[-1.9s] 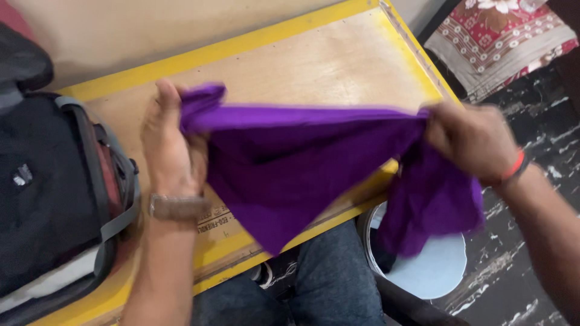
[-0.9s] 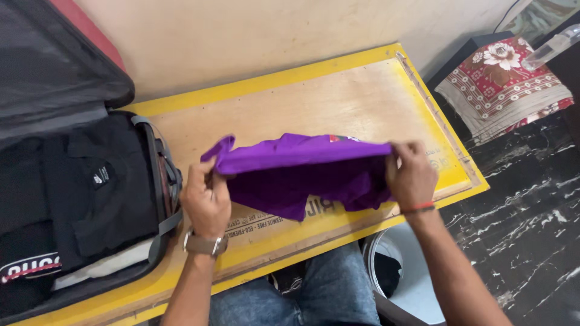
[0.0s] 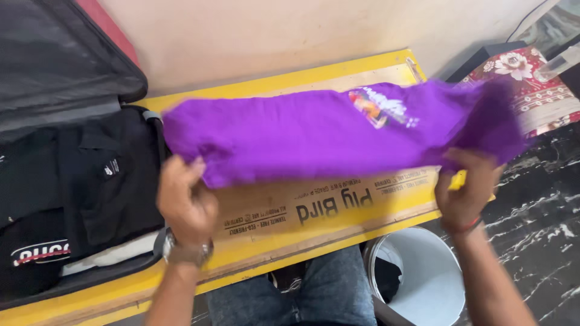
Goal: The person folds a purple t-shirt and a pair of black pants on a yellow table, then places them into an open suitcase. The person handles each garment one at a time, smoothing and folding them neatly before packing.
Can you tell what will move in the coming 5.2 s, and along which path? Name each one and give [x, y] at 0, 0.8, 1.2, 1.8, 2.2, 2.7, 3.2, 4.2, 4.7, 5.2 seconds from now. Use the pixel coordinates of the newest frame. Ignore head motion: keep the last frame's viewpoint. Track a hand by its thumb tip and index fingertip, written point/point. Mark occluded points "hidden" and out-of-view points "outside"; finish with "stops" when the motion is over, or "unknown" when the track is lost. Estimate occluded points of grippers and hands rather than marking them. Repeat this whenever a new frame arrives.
purple t-shirt: [331, 136] [290, 168] [295, 176] [294, 176] [297, 162] [293, 139] [297, 180] [298, 35] [292, 163] [300, 166]
left hand: [197, 179]/[200, 165] [241, 242]/[236, 227] [238, 259]/[251, 233] [217, 253]/[213, 234] [204, 215]/[204, 212] [226, 178]/[210, 153] [209, 248]/[214, 224] [146, 76]/[151, 49] [202, 257]/[215, 219] [189, 275]/[202, 240]
right hand: [446, 166]/[446, 155] [406, 202]/[404, 186] [395, 199]/[397, 182] [394, 233]/[405, 207] [427, 161]/[423, 164] [380, 159]/[395, 125] [398, 208]/[396, 193] unknown

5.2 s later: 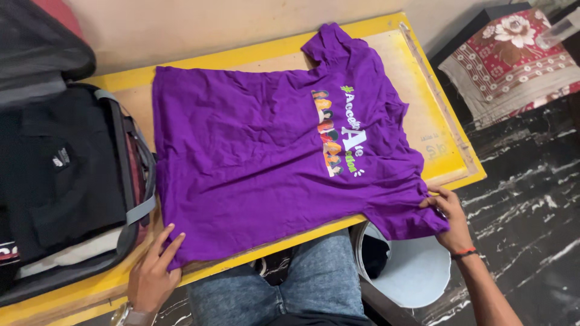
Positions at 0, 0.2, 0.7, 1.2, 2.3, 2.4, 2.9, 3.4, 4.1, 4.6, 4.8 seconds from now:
purple t-shirt: [285, 149] [288, 150] [284, 155] [287, 123] [271, 149] [271, 146] [275, 128] [278, 140] stops
left hand: [170, 269]/[182, 232] [157, 268]/[165, 236] [157, 270]/[161, 241] [158, 216]/[160, 201] [171, 94]/[167, 83] [171, 92]/[167, 86] [166, 70]/[156, 66] [277, 145]/[258, 127] [307, 178]/[284, 147] [318, 191]/[298, 157] [265, 205]/[237, 176]
right hand: [421, 214]/[422, 205] [435, 217]/[435, 215] [432, 231]/[428, 232] [477, 134]/[465, 146] [350, 49]/[360, 52] [351, 46]/[359, 49] [369, 24]/[375, 23] [329, 148]/[332, 125] [368, 129]/[377, 111] stops

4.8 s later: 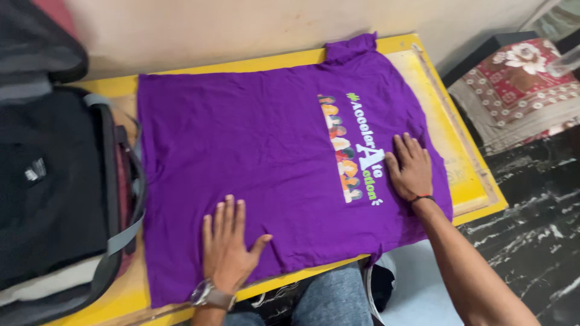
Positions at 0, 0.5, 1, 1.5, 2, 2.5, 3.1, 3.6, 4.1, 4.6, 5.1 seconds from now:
left hand: [269, 234]/[239, 198] [233, 244]/[203, 215] [303, 258]/[283, 214] [243, 124]/[216, 102] [215, 103]/[193, 83] [280, 110]/[263, 85] [277, 157]/[260, 127] [282, 168]/[263, 137] [280, 169]/[261, 138] [365, 225]/[352, 184] [211, 238]/[177, 211]
right hand: [388, 155]/[397, 137] [390, 153]/[400, 134] [389, 153]/[398, 133] [388, 151]/[398, 132] [387, 151]/[398, 131] [388, 153]/[399, 132] [387, 152]/[399, 131] [378, 148]/[391, 126] [402, 177]/[417, 154] [410, 179]/[426, 157] [416, 182]/[431, 161]

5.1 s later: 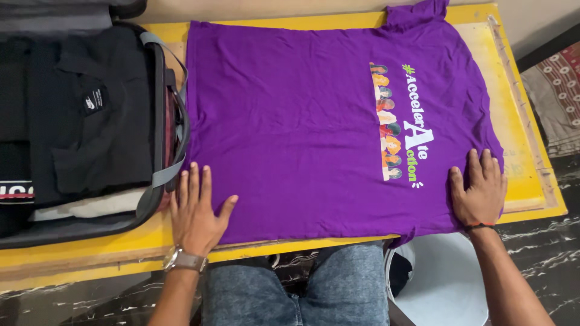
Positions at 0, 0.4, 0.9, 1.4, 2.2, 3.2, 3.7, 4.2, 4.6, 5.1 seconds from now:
purple t-shirt: [335, 134] [335, 134] [331, 133] [335, 137] [335, 144] [331, 125] [340, 144] [329, 145] stops
left hand: [236, 196]/[207, 165] [217, 217]/[193, 195] [212, 244]/[206, 222] [197, 244]/[199, 231] [187, 239]/[189, 224] [198, 221]/[197, 203] [190, 241]/[195, 219] [302, 199]/[291, 161] [233, 181]/[225, 161] [240, 166]/[232, 150]
right hand: [453, 170]/[473, 151] [470, 210]/[502, 202] [455, 233]/[441, 233] [480, 264]/[463, 268] [570, 233]/[541, 220] [494, 167]/[503, 169] [506, 194]/[519, 191] [384, 182]/[394, 157] [404, 181]/[417, 158] [401, 183]/[417, 157]

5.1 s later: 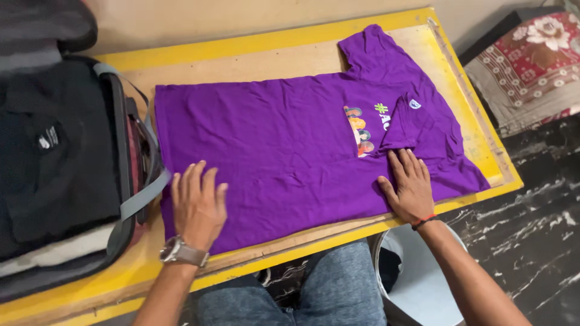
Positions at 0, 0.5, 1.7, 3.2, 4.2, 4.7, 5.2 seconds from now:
purple t-shirt: [310, 152] [310, 152] [297, 152] [308, 149] [308, 149] [301, 137] [303, 146]
left hand: [220, 183]/[210, 168] [236, 183]/[216, 161] [235, 180]/[216, 158] [371, 141]/[371, 132] [185, 90]/[177, 83] [172, 93]/[169, 80] [165, 85]/[159, 77]
right hand: [379, 178]/[390, 151] [366, 140]/[382, 111] [428, 200]/[416, 184] [380, 191]/[380, 168] [374, 188]/[386, 161] [396, 69]/[387, 76] [368, 42]/[383, 32]

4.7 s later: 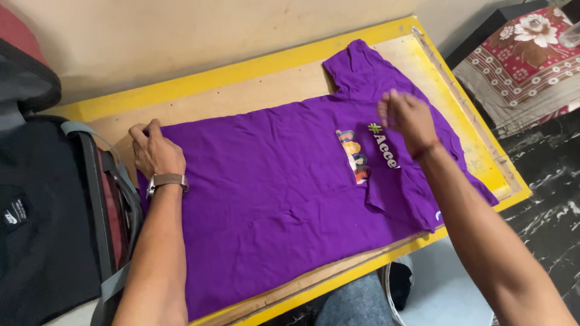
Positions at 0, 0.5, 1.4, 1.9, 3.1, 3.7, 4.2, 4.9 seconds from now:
purple t-shirt: [304, 186] [305, 182] [309, 212] [321, 226] [330, 237] [325, 230] [334, 230] [334, 230]
left hand: [163, 138]/[159, 125] [155, 133]/[148, 125] [147, 170]/[148, 167] [184, 244]/[182, 236] [421, 202]/[416, 179] [400, 192]/[383, 179] [400, 192]/[397, 162] [393, 192]/[380, 161]
right hand: [393, 95]/[384, 102] [359, 62]/[373, 51] [453, 108]/[455, 99] [469, 187]/[473, 181] [473, 180]/[479, 151] [445, 166]/[447, 155] [401, 183]/[400, 158] [478, 156]/[492, 137]

